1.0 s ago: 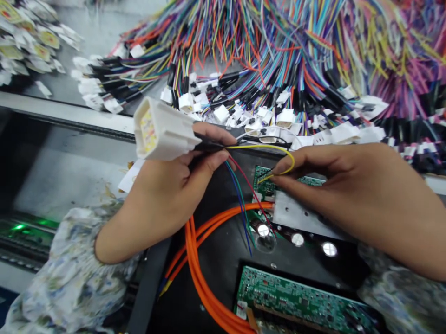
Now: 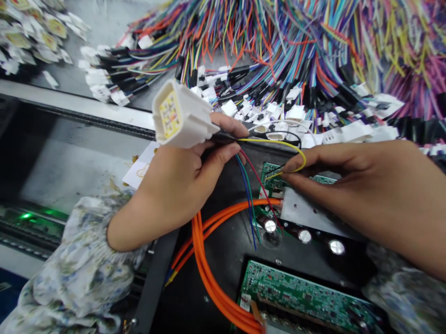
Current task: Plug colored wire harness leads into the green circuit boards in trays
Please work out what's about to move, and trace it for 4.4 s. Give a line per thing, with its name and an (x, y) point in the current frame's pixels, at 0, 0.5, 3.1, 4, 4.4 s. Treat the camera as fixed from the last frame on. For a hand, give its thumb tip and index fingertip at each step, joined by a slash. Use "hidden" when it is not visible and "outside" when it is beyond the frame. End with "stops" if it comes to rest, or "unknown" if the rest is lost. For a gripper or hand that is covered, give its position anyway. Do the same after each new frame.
colored wire harness with white connector: (220, 136) (221, 137) (225, 130) (219, 131) (241, 153)
left hand: (233, 144)/(243, 135) (232, 146)/(243, 136) (229, 143)/(242, 132) (225, 141)/(243, 130) (234, 154)/(247, 146)
right hand: (288, 175)/(282, 180) (285, 176)/(279, 181) (271, 176)/(276, 178) (271, 214)/(270, 210) (276, 170)/(276, 170)

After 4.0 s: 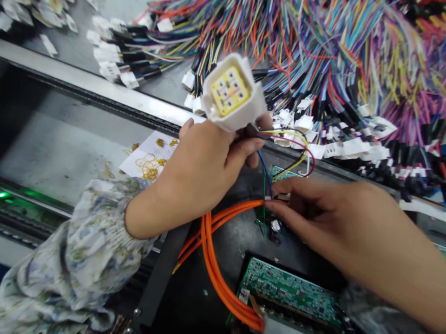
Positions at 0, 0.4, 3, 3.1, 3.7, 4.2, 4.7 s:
colored wire harness with white connector: (254, 128) (269, 153) (240, 171) stops
black tray with two green circuit boards: (272, 247) (272, 247) (272, 247) (279, 252) (178, 218) (99, 201) (266, 262)
left hand: (251, 139)/(268, 131) (257, 154)/(271, 148) (199, 228)/(221, 167) (198, 236)/(211, 168) (44, 184)/(55, 140) outside (175, 259)/(180, 219)
right hand: (288, 214)/(282, 211) (293, 174)/(290, 174) unknown

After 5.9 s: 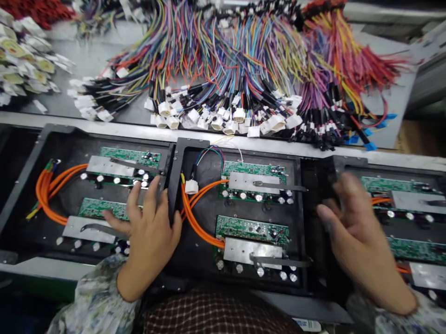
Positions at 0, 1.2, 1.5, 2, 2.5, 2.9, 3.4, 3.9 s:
colored wire harness with white connector: (197, 164) (200, 153) (202, 155) (202, 153) (202, 154) (203, 154) (204, 155) (202, 160)
left hand: (173, 212)/(169, 192) (208, 180)/(209, 181) (209, 181)/(215, 177) (207, 180)/(215, 175) (206, 178)/(217, 174) (212, 184)/(217, 175) (212, 190)/(210, 179) (235, 130)/(226, 126)
right hand: (305, 202)/(308, 179) (218, 163)/(222, 165) (218, 166)/(222, 167) (216, 166)/(220, 169) (219, 167)/(222, 167) (218, 167)/(221, 168) (231, 162)/(241, 158) (320, 260)/(322, 241)

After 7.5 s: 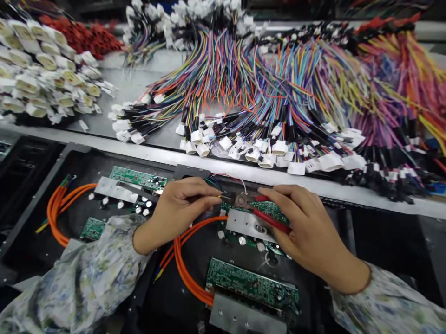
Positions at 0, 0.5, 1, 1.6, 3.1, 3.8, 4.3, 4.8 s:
colored wire harness with white connector: (210, 182) (209, 182) (209, 180) (214, 187) (224, 184) (228, 179) stops
red-handled cutting pliers: (256, 208) (252, 213) (248, 215) (414, 300) hidden hidden hidden hidden
left hand: (220, 195)/(223, 200) (214, 198)/(221, 201) (213, 196)/(219, 199) (221, 202)/(232, 202) (214, 204)/(215, 210) (204, 199)/(205, 201) (204, 199)/(205, 198) (203, 197)/(209, 203)
right hand: (275, 216)/(260, 192) (273, 223)/(256, 198) (270, 226)/(254, 200) outside/(421, 273) (212, 203)/(214, 201) (223, 202)/(227, 203) (225, 200)/(227, 202) (220, 202)/(224, 207)

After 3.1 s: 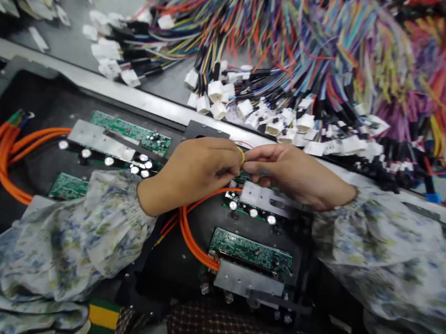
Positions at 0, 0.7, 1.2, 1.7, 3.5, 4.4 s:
colored wire harness with white connector: (239, 153) (231, 149) (231, 150) (228, 149) (233, 160) (228, 156)
left hand: (234, 170)/(233, 177) (213, 167)/(213, 170) (215, 166)/(213, 167) (217, 163)/(218, 172) (226, 175)/(240, 151) (223, 176)/(234, 152)
right hand: (234, 169)/(233, 167) (237, 171)/(240, 173) (240, 170)/(240, 172) (236, 171)/(237, 177) (261, 147)/(262, 139) (235, 170)/(236, 170)

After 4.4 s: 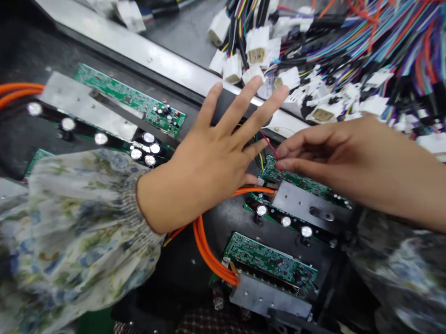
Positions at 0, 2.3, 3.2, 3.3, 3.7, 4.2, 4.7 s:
colored wire harness with white connector: (263, 146) (230, 134) stops
left hand: (252, 171)/(271, 140) (307, 295)/(294, 285) (279, 324)/(300, 304) (283, 326)/(301, 305) (279, 320)/(299, 301) (333, 301)/(307, 286) (326, 298)/(305, 289)
right hand: (273, 166)/(273, 166) (356, 307)/(337, 282) (300, 321)/(299, 279) (304, 321)/(300, 280) (308, 322)/(302, 283) (355, 289)/(338, 284) (342, 279)/(325, 280)

